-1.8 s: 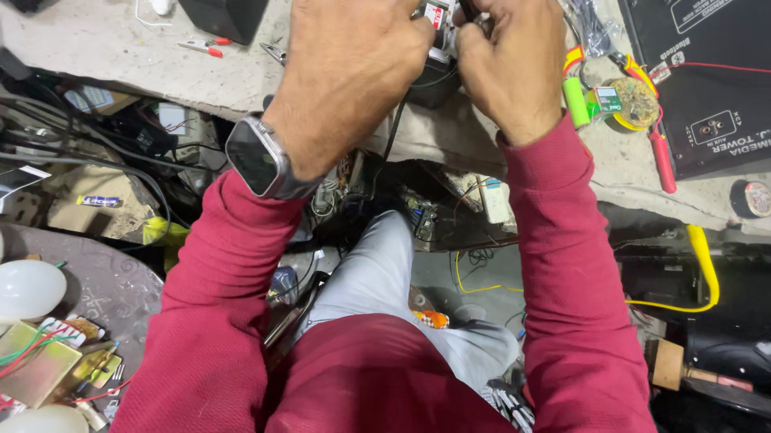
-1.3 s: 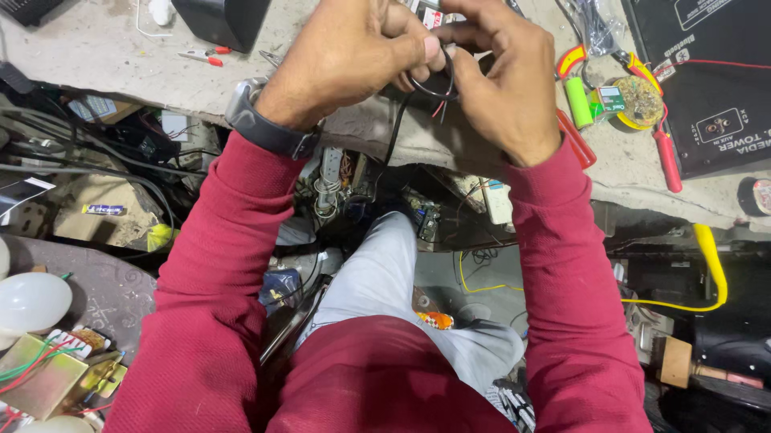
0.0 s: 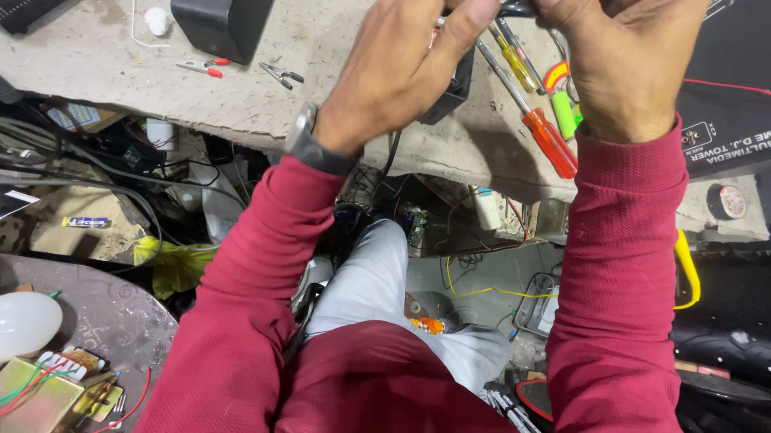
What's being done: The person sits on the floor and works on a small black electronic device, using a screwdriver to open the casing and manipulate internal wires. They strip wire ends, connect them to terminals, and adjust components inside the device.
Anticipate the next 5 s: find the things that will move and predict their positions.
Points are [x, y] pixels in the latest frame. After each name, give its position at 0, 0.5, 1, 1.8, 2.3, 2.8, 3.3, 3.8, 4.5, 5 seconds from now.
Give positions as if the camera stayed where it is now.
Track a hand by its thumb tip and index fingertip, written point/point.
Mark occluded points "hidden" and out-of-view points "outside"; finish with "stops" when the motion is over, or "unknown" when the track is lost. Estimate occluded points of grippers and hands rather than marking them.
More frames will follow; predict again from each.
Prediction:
open black plastic casing with transformer: [448, 78] [448, 78] [448, 78] [448, 78] [412, 59] [425, 81] [441, 69] stops
black two-core power cable: [512, 7] [394, 141] [479, 22] [397, 128] [397, 120] [413, 119] [444, 54] [465, 67] [444, 76] [467, 70]
left hand: [478, 16]/[480, 1] [481, 11]/[470, 21] [487, 53]/[452, 22] [378, 177]/[359, 189] [403, 156]/[379, 138] [400, 154]/[396, 144] [396, 72]/[401, 52] [427, 65]/[420, 57] [407, 66]/[417, 56] [425, 86]/[438, 46]

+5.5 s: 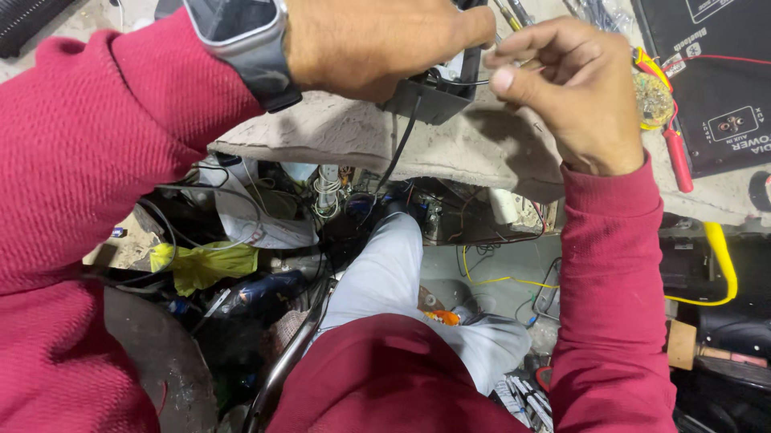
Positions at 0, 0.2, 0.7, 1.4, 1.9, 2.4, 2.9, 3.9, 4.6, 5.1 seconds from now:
open black plastic casing with transformer: [440, 72] [440, 72] [440, 72] [427, 59] [439, 64] [439, 64] [439, 64] [439, 64] [430, 68] [433, 53]
black two-core power cable: [464, 83] [458, 84] [462, 78] [460, 96] [450, 106] [509, 108] [523, 113] [557, 122] [428, 104] [426, 113]
left hand: [426, 69]/[471, 36] [439, 75]/[461, 50] [444, 64]/[432, 46] [430, 109]/[413, 112] [424, 110]/[407, 95] [465, 109]/[480, 93] [466, 104]/[480, 91] [521, 126]/[547, 85] [427, 141]/[407, 158] [411, 191]/[390, 205]
right hand: [497, 76]/[506, 48] [478, 89]/[485, 69] [466, 88]/[446, 52] [468, 122]/[422, 46] [464, 132]/[443, 83] [531, 127]/[518, 84] [559, 132]/[548, 129] [599, 141]/[599, 142] [447, 58]/[456, 35] [448, 47]/[457, 15]

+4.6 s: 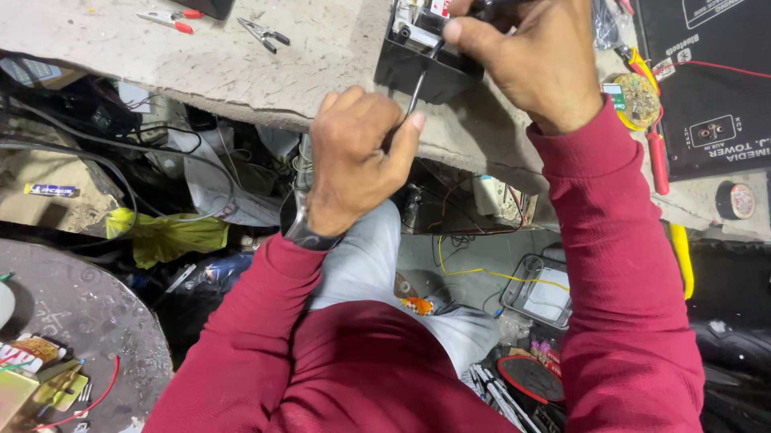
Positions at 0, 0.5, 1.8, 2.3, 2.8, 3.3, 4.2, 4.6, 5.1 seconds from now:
open black plastic casing with transformer: [430, 38] [433, 25] [471, 43] [516, 69] [502, 72] stops
black two-core power cable: [422, 82] [419, 91] [502, 71] [547, 81] [515, 81] [510, 87] [512, 98] [515, 102] [511, 97]
left hand: [419, 119]/[397, 134] [397, 170]/[374, 183] [471, 170]/[430, 55] [447, 65]/[452, 32] [475, 43]/[467, 32] [481, 59]/[476, 46] [470, 79]/[456, 57] [457, 70]/[457, 57] [455, 68]/[465, 68]
right hand: [447, 33]/[458, 10] [450, 19]/outside [509, 108]/[523, 64] [557, 101]/[572, 82] [541, 103]/[535, 85] [542, 106]/[538, 95] [552, 110]/[539, 98] [554, 105]/[556, 90] [541, 94]/[547, 81]

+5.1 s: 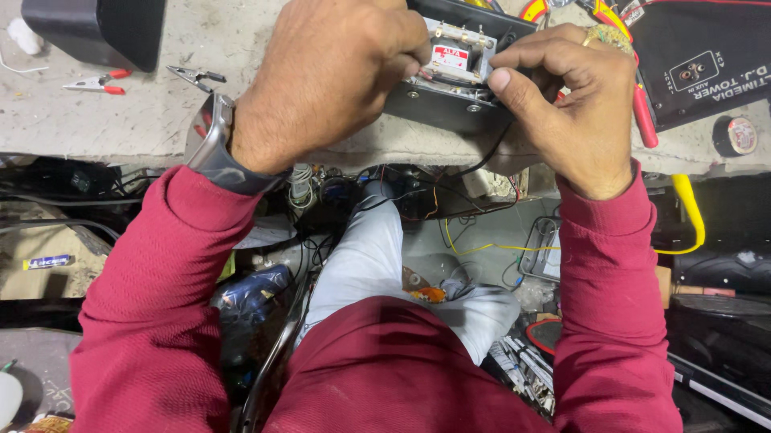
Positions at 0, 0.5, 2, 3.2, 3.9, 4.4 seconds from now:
black two-core power cable: [464, 84] [434, 85] [468, 90] [535, 108] [505, 128] [502, 138]
left hand: [400, 67]/[409, 64] [434, 60]/[423, 58] [441, 87]/[439, 44] [497, 114]/[520, 84] [474, 120]/[502, 103] [488, 117]/[504, 103]
right hand: [495, 75]/[498, 59] [448, 81]/[470, 26] [490, 85]/[499, 85] [549, 82]/[539, 101] [524, 103]/[515, 114] [513, 119]/[509, 112]

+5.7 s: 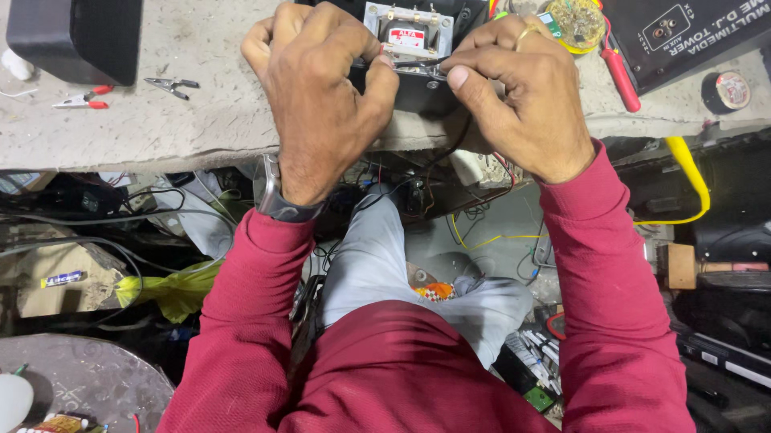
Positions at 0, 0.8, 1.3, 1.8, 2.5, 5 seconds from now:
black two-core power cable: [428, 70] [425, 61] [428, 63] [426, 61] [414, 82] [443, 45]
left hand: [378, 64]/[373, 61] [369, 53]/[368, 47] [358, 44]/[354, 44] [368, 63]/[365, 65] [393, 102]/[390, 93] [428, 48]/[451, 14]
right hand: [456, 82]/[456, 68] [454, 67]/[457, 61] [465, 74]/[462, 66] [437, 92]/[470, 30] [436, 80]/[427, 65] outside

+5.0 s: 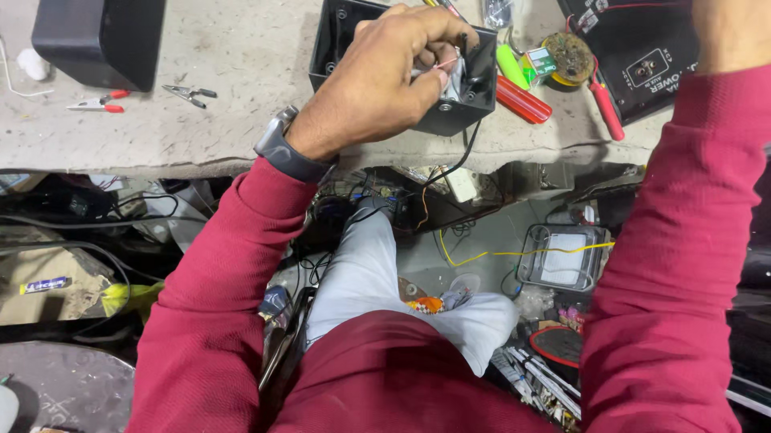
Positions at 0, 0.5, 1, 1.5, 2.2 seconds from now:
black two-core power cable: [458, 72] [475, 80] [483, 64] [469, 73] [468, 68]
pliers with yellow and red handles: hidden outside [588, 5] [594, 27] [594, 27]
left hand: [444, 73]/[467, 45] [460, 71]/[463, 53] [471, 69]/[461, 50] [460, 53]/[450, 50] [459, 42]/[453, 19]
right hand: [633, 17]/outside [557, 8]/outside outside [485, 73]/[495, 79] [476, 82]/[486, 73]

